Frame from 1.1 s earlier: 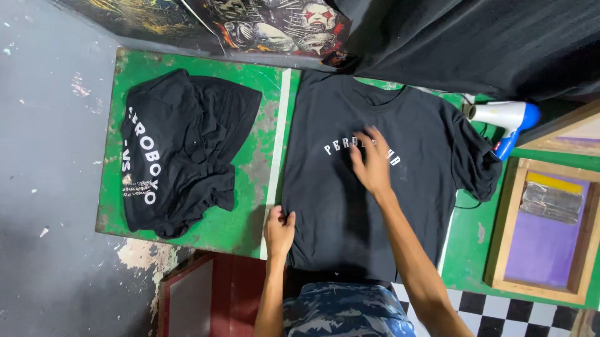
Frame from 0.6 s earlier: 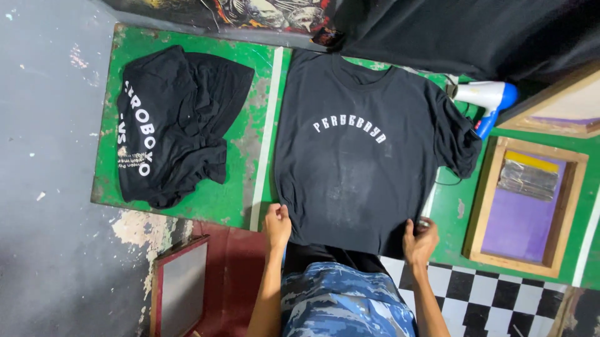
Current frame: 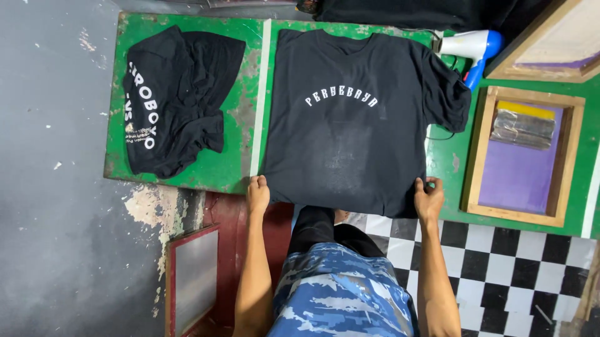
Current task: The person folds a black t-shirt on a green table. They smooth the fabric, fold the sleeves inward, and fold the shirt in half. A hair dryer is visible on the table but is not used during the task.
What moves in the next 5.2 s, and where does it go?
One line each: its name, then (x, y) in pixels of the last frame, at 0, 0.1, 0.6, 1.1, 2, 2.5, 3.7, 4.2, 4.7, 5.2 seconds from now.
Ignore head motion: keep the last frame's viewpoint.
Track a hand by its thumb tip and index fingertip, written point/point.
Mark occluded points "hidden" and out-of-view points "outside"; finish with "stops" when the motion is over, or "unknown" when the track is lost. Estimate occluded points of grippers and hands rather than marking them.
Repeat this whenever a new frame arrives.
left hand: (260, 175)/(262, 179) (261, 176)/(263, 180) (270, 170)/(268, 176) (276, 163)/(276, 149) (319, 63)/(312, 45) (419, 53)/(424, 40) (409, 42)/(406, 33) (401, 30)/(384, 31) (424, 9)/(424, 7) (300, 121)/(295, 108)
right hand: (419, 179)/(425, 179) (415, 180)/(421, 182) (415, 183)/(422, 184) (381, 177)/(398, 164) (377, 164)/(397, 150) (392, 169)/(405, 159) (388, 195)/(398, 193) (385, 199)/(383, 198) (389, 192)/(392, 190) (389, 186)/(387, 190)

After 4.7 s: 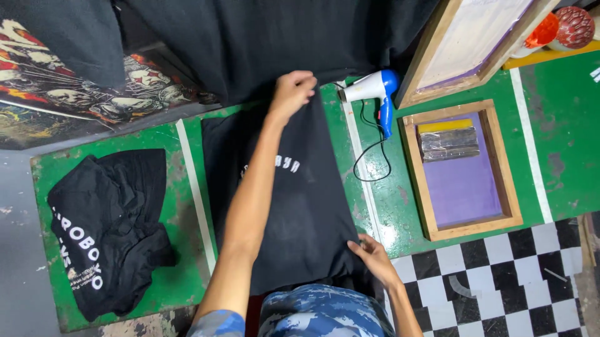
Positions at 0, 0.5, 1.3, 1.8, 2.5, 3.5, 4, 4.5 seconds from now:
left hand: (313, 79)/(314, 74) (244, 201)/(234, 192) (235, 256)/(235, 260) (226, 249)/(216, 240) (238, 169)/(230, 156) (251, 238)/(238, 223) (261, 233)/(261, 226) (304, 220)/(297, 208)
right hand: (350, 242)/(355, 235) (350, 234)/(351, 237) (346, 235)/(351, 242) (342, 226)/(355, 218) (300, 162)/(306, 144) (321, 216)/(323, 197) (327, 222)/(329, 203) (338, 222)/(340, 202)

